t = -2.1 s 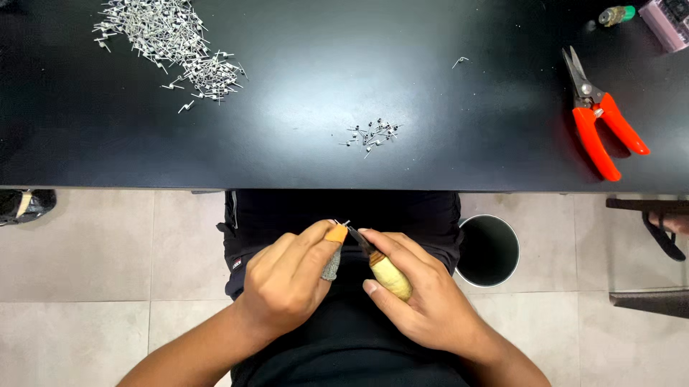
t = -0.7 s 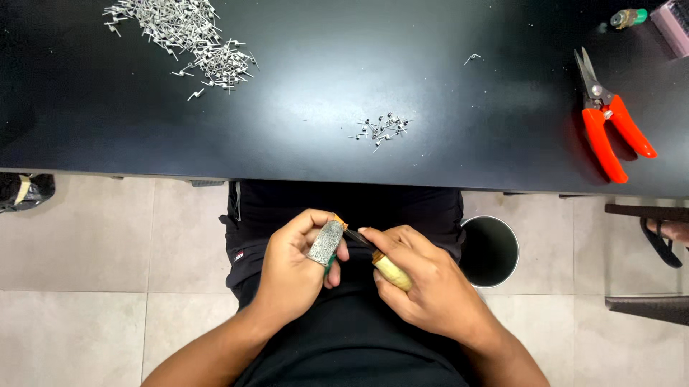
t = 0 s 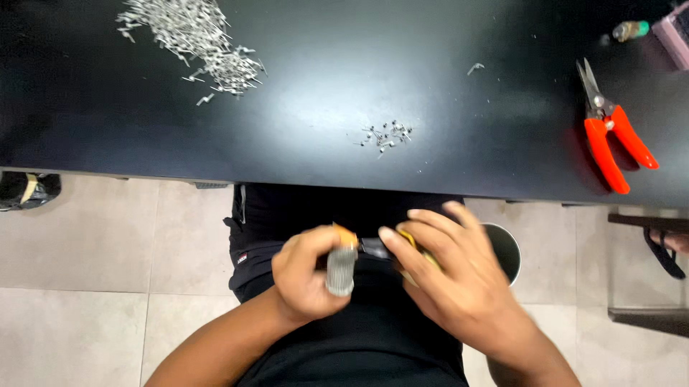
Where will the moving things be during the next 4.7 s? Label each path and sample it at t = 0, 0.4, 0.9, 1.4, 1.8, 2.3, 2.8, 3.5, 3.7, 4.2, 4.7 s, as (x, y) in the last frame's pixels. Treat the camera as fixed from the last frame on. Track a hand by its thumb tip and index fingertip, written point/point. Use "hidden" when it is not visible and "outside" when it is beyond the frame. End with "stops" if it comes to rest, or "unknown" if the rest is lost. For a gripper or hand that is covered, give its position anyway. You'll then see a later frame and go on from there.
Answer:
pliers with yellow wrapped handle: (407, 254) (410, 297) (411, 297) (412, 292) (438, 257) (506, 125) stops
red-handled snips: (607, 124) (607, 124) (607, 124) (607, 124) (607, 124) (607, 124) (615, 141) (530, 237) (421, 247) (410, 239) (444, 232)
green-handled tool: (338, 287) (342, 305) (347, 299) (347, 300) (344, 294) (342, 235) (356, 241) (374, 243) (375, 250) (369, 247) (366, 241)
small wire-lead component: (352, 274) (356, 316) (356, 312) (357, 312) (354, 306) (344, 182) (356, 186) (378, 191) (382, 200) (375, 197) (373, 193)
left hand: (344, 265)/(347, 241) (337, 318)/(339, 319) (346, 309)/(340, 308) (344, 305)/(338, 309) (345, 302)/(336, 307) (344, 207)/(347, 183) (358, 207)/(358, 184) (374, 206)/(377, 193) (382, 209)/(382, 204) (377, 210)/(377, 208) (367, 198)/(372, 195)
right hand: (402, 263)/(387, 236) (420, 301)/(388, 291) (403, 296)/(386, 289) (412, 295)/(387, 286) (411, 269)/(389, 256) (572, 123)/(632, 69) (581, 137)/(619, 107) (525, 243)/(525, 192) (409, 270)/(416, 205) (398, 263)/(407, 202) (448, 247)/(449, 196)

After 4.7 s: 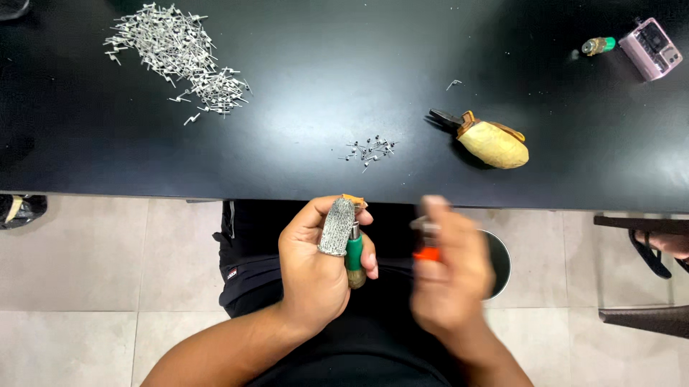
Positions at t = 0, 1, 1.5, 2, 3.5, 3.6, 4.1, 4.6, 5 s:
pliers with yellow wrapped handle: (483, 140) (474, 142) (428, 143) (428, 140) (389, 270) (387, 271) (381, 269) (378, 272) (376, 276)
red-handled snips: (428, 244) (586, 128) stops
green-handled tool: (354, 254) (316, 239) (297, 232) (318, 236) (308, 244) (307, 244) (309, 244) (298, 240) (298, 243)
left hand: (354, 211)/(359, 209) (183, 117)/(167, 84) (331, 227)/(338, 202) (346, 233)/(357, 213) (343, 237)/(353, 213) (343, 237)/(353, 212) (346, 239)/(356, 213) (340, 240)/(353, 222) (339, 243)/(354, 226)
right hand: (433, 258)/(433, 207) (463, 157)/(472, 122) (419, 155)/(414, 133) (406, 153)/(408, 131) (371, 276)/(378, 226) (358, 284)/(371, 230) (362, 275)/(365, 231) (363, 273)/(364, 231) (362, 278)/(362, 236)

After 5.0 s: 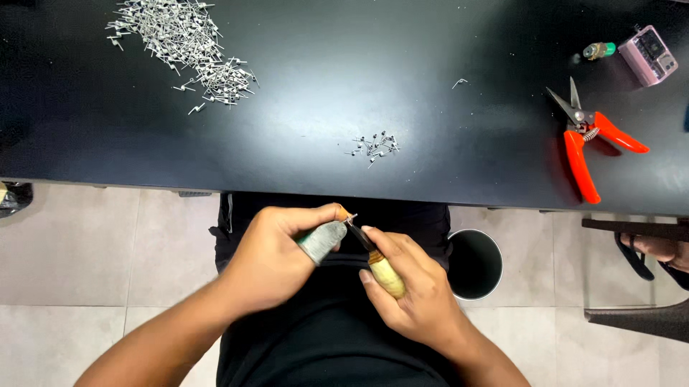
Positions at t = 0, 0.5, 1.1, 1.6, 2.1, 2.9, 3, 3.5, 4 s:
pliers with yellow wrapped handle: (383, 270) (384, 270) (384, 270) (386, 274) (384, 271) (391, 269) (390, 270) (386, 270) (396, 258)
left hand: (344, 237)/(358, 221) (330, 231)/(355, 210) (337, 233)/(358, 213) (342, 236)/(355, 244) (347, 240)/(358, 216) (330, 236)/(347, 229) (332, 235)/(347, 227) (347, 229)/(349, 228) (346, 229)/(347, 223)
right hand: (365, 272)/(367, 231) (366, 273)/(370, 230) (365, 279)/(367, 232) (368, 278)/(372, 234) (364, 280)/(368, 233) (372, 278)/(371, 231) (370, 277)/(370, 231) (372, 272)/(369, 231) (392, 259)/(379, 222)

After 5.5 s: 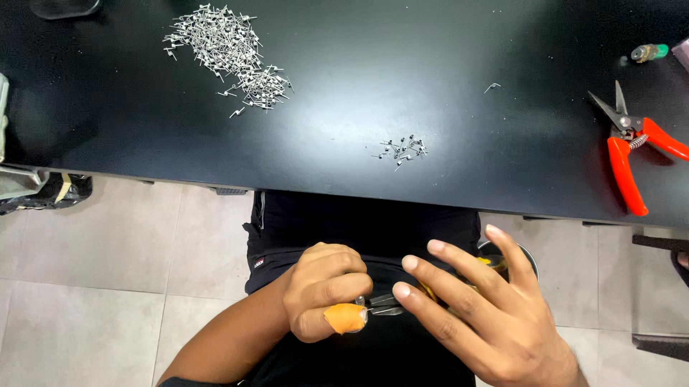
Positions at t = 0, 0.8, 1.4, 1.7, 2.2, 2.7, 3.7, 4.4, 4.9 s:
pliers with yellow wrapped handle: (428, 297) (522, 205) (417, 149) (387, 146) (501, 197) (428, 249) (411, 267) (412, 270) (410, 273)
green-handled tool: hidden (235, 137) (249, 183) (281, 211) (313, 224) (344, 237) (339, 239) hidden hidden
small wire-lead component: hidden hidden hidden hidden (412, 225) (389, 216) (380, 217) stops
left hand: (359, 311)/(353, 310) (258, 110)/(243, 90) (288, 159)/(258, 127) (319, 199)/(303, 163) (390, 241)/(398, 227) (381, 232)/(391, 211) (375, 236)/(382, 212) (363, 233)/(373, 214) (363, 233)/(378, 216)
right hand: (427, 303)/(405, 288) (481, 198)/(525, 157) (399, 144)/(399, 141) (390, 152)/(379, 145) (451, 212)/(472, 182) (404, 260)/(425, 198) (391, 273)/(394, 229) stops

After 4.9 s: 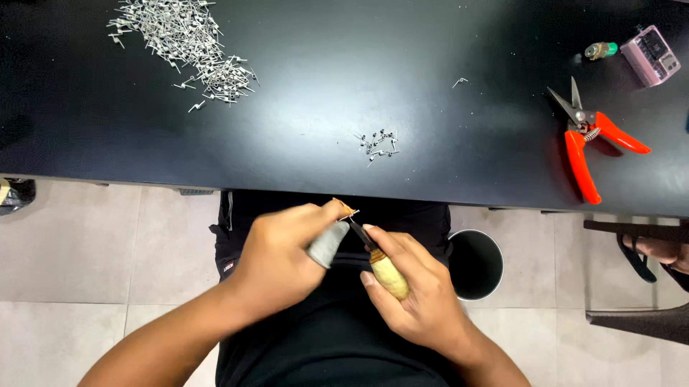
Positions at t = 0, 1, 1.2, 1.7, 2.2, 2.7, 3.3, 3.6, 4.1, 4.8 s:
pliers with yellow wrapped handle: (385, 269) (385, 266) (386, 264) (391, 265) (384, 267) (383, 267) (413, 293) (410, 299) (494, 226) (411, 127)
green-handled tool: hidden (311, 238) (312, 237) hidden hidden hidden hidden hidden hidden (208, 162)
small wire-lead component: (353, 214) (355, 218) (354, 212) (355, 215) (344, 221) (345, 221) (353, 318) (352, 322) hidden hidden
left hand: (337, 230)/(352, 212) (338, 238)/(357, 214) (338, 234)/(354, 210) (329, 230)/(346, 225) (340, 227)/(345, 218) (335, 235)/(338, 224) (345, 313)/(341, 313) (340, 314)/(338, 318) (269, 198)/(250, 177) (246, 135)/(217, 96)
right hand: (366, 273)/(369, 229) (365, 275)/(367, 228) (366, 274)/(367, 226) (371, 274)/(370, 225) (367, 275)/(363, 230) (375, 264)/(367, 226) (408, 293)/(387, 289) (406, 296)/(382, 295) (459, 210)/(486, 181) (405, 142)/(400, 118)

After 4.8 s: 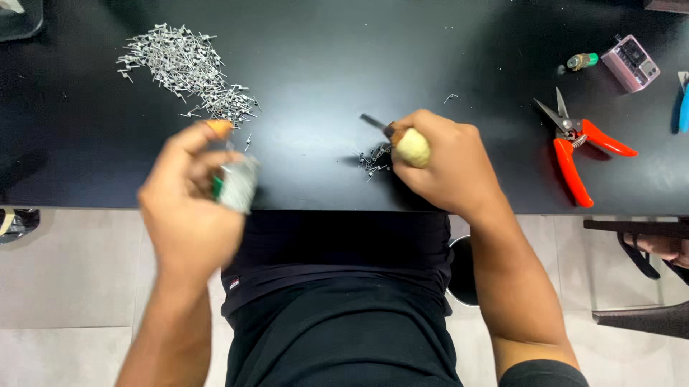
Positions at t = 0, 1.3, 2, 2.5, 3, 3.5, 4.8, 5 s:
pliers with yellow wrapped handle: (407, 144) (399, 279) (391, 278) (389, 277) (388, 281) (388, 279) stops
green-handled tool: (217, 187) (319, 255) (331, 253) (324, 253) (318, 253) (312, 253) (316, 259) (320, 258)
left hand: (252, 160)/(224, 125) (353, 246)/(359, 222) (348, 243)/(357, 226) (342, 247)/(352, 228) (323, 252)/(350, 230) (344, 249)/(350, 226) (343, 251)/(356, 234) (339, 244)/(342, 228)
right hand: (403, 159)/(396, 136) (379, 286)/(381, 237) (374, 285)/(375, 242) stops

